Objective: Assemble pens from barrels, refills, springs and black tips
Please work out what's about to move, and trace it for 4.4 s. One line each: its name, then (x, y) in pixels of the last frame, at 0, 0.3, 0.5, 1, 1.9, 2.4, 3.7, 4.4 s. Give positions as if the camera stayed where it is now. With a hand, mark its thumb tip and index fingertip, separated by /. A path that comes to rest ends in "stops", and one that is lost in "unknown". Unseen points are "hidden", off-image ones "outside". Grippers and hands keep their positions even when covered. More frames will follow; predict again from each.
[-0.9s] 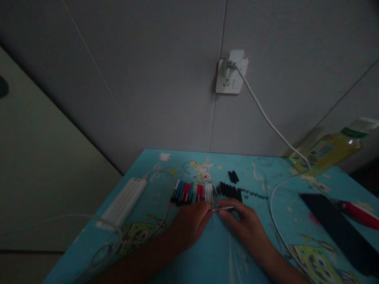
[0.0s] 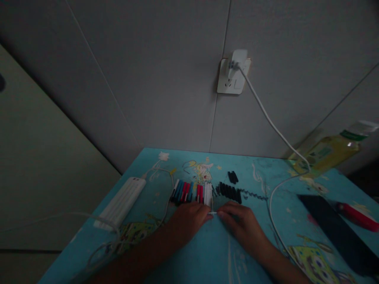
white pen refill: (214, 213) (213, 213) (212, 213) (215, 210) (212, 209) (213, 211) (217, 194) (230, 185)
blue and black pen barrel: hidden hidden hidden hidden hidden hidden (191, 195) (215, 201)
left hand: (211, 217)/(208, 216) (210, 217)/(207, 216) (210, 218)/(208, 216) (206, 210)/(212, 208) (207, 208)/(212, 203) (208, 213)/(213, 207) (198, 195)/(200, 193) (208, 199)/(210, 198)
right hand: (220, 212)/(216, 219) (218, 213)/(216, 220) (218, 214)/(216, 220) (222, 210)/(218, 215) (218, 213)/(216, 223) (217, 216)/(215, 223) (225, 210)/(217, 208) (228, 203)/(224, 197)

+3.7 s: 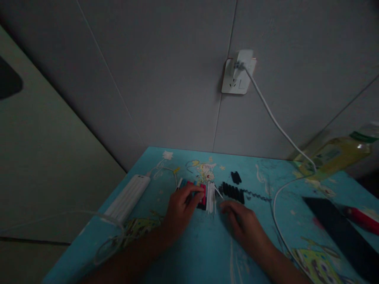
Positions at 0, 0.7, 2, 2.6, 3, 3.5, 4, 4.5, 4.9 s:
white pen refill: (220, 194) (233, 185) (225, 193) hidden hidden hidden (219, 222) (225, 201) (231, 204)
blue and black pen barrel: (194, 194) (218, 201) (230, 205) (216, 224) (221, 229) (220, 230) (205, 209) (198, 193) (212, 208)
left hand: (201, 194)/(203, 192) (211, 198)/(213, 198) (210, 211)/(219, 206) (215, 226)/(222, 218) (219, 231)/(225, 221) (219, 233)/(225, 221) (210, 213)/(214, 206) (199, 191)/(202, 193) (216, 211)/(214, 216)
right hand: (228, 210)/(220, 207) (231, 203)/(227, 197) (238, 199)/(232, 198) (216, 216)/(211, 224) (215, 220)/(211, 229) (216, 220)/(210, 227) (219, 215)/(210, 218) (230, 209)/(220, 199) (244, 206)/(236, 208)

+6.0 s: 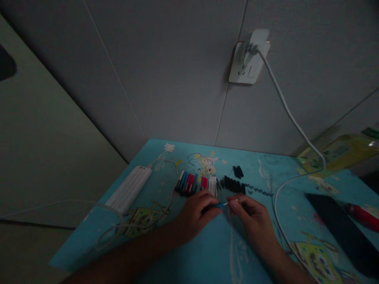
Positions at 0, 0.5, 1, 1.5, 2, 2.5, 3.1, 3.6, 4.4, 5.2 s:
white pen refill: (229, 203) (228, 207) (226, 212) (223, 218) (235, 211) (233, 208) (224, 211) (224, 222) (225, 220) (232, 215)
blue and black pen barrel: (216, 206) (213, 208) (210, 211) (211, 218) (208, 216) (210, 221) (208, 205) (211, 208) (211, 214) (221, 218)
left hand: (221, 211)/(222, 209) (217, 209)/(223, 195) (215, 201)/(212, 188) (218, 206)/(216, 203) (216, 201)/(213, 201) (220, 212)/(215, 212) (211, 194)/(215, 200) (215, 199)/(217, 207) (209, 207)/(215, 216) (224, 223)/(226, 226)
right hand: (231, 203)/(229, 208) (232, 209)/(229, 208) (227, 215)/(224, 215) (222, 221)/(221, 222) (248, 200)/(241, 204) (222, 207)/(217, 217) (223, 215)/(217, 209) (224, 221)/(213, 207) (259, 238)/(236, 223) (227, 211)/(213, 199)

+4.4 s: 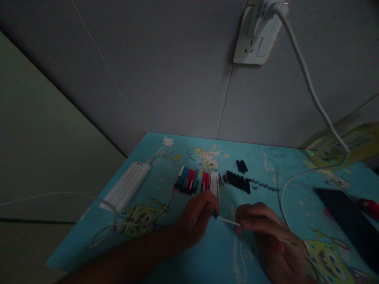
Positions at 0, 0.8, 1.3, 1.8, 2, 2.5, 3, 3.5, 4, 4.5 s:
white pen refill: (231, 222) (237, 214) (212, 185) (213, 188) (210, 187) (210, 187) (216, 191) (221, 197) (222, 198) (221, 192)
blue and black pen barrel: (214, 214) (225, 216) hidden hidden hidden hidden hidden hidden hidden hidden
small pen spring: hidden hidden hidden hidden hidden (225, 185) (228, 190) (229, 195) (230, 197) (227, 193)
left hand: (212, 206)/(218, 216) (228, 222)/(230, 224) (213, 189)/(212, 201) (214, 189)/(217, 194) (213, 188)/(215, 197) (211, 188)/(215, 199) (217, 195)/(216, 205) (215, 202)/(218, 201) (216, 202)/(218, 201) (208, 199)/(222, 189)
right hand: (271, 245)/(243, 227) (232, 211)/(216, 197) (234, 193)/(229, 185) (228, 184)/(224, 180) (228, 185)/(225, 183) (232, 188)/(230, 190) (236, 191)/(233, 191) (238, 197)/(231, 193) (235, 200)/(230, 192) (240, 194)/(238, 182)

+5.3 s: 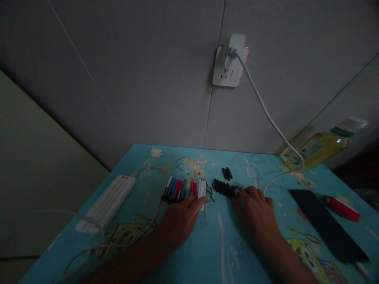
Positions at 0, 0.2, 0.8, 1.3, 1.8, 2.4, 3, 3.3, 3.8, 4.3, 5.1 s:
white pen refill: (205, 199) (206, 199) (203, 197) (204, 198) hidden hidden (210, 206) (208, 206) hidden hidden hidden
blue and black pen barrel: hidden hidden hidden hidden hidden hidden hidden hidden (206, 205) (209, 210) (197, 194)
black pen tip section: (233, 192) (234, 193) (220, 195) (219, 195) (208, 207) (212, 205) (223, 207) (222, 208) (218, 207) (216, 211) (218, 197)
left hand: (197, 208)/(206, 199) (199, 208)/(207, 200) (198, 201)/(201, 201) (199, 203)/(202, 203) (204, 214)/(207, 202) (200, 212)/(208, 201) (201, 212)/(208, 203) (200, 210)/(206, 201) (202, 212)/(209, 204) (204, 215)/(209, 210) (195, 192)/(192, 188)
right hand: (236, 199)/(239, 200) (238, 197)/(239, 198) (229, 199)/(225, 193) (229, 200)/(225, 193) (220, 210)/(214, 205) (221, 206)/(218, 206) (217, 211)/(214, 206) (217, 209)/(211, 208) (216, 211)/(213, 197) (216, 207)/(215, 215) (222, 200)/(220, 197)

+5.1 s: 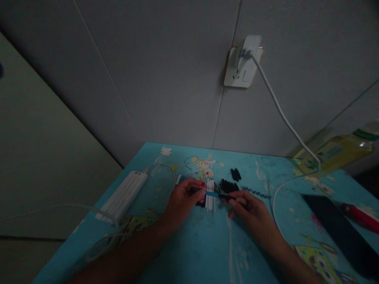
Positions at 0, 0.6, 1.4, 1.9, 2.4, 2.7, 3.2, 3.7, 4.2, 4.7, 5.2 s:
blue and black pen barrel: (206, 192) (204, 194) (204, 192) (202, 188) (202, 188) (202, 188) (203, 190) (200, 187) (185, 176) stops
black pen tip section: (227, 197) (226, 201) (224, 204) (223, 199) (222, 198) (223, 199) (224, 203) (221, 198) (235, 196) (232, 197) (230, 198)
left hand: (205, 191)/(201, 187) (204, 194)/(198, 185) (203, 193)/(204, 187) (201, 189)/(202, 185) (201, 189)/(202, 185) (202, 189)/(203, 185) (202, 192)/(204, 188) (198, 186)/(199, 184) (192, 180)/(192, 177) (191, 177)/(191, 174) (191, 180)/(185, 165)
right hand: (231, 200)/(229, 198) (230, 201)/(226, 210) (229, 202)/(224, 222) (226, 205)/(222, 212) (229, 205)/(219, 194) (229, 206)/(219, 199) (231, 202)/(222, 223) (227, 204)/(218, 200) (238, 197)/(232, 198) (236, 199)/(230, 198) (235, 200)/(229, 198)

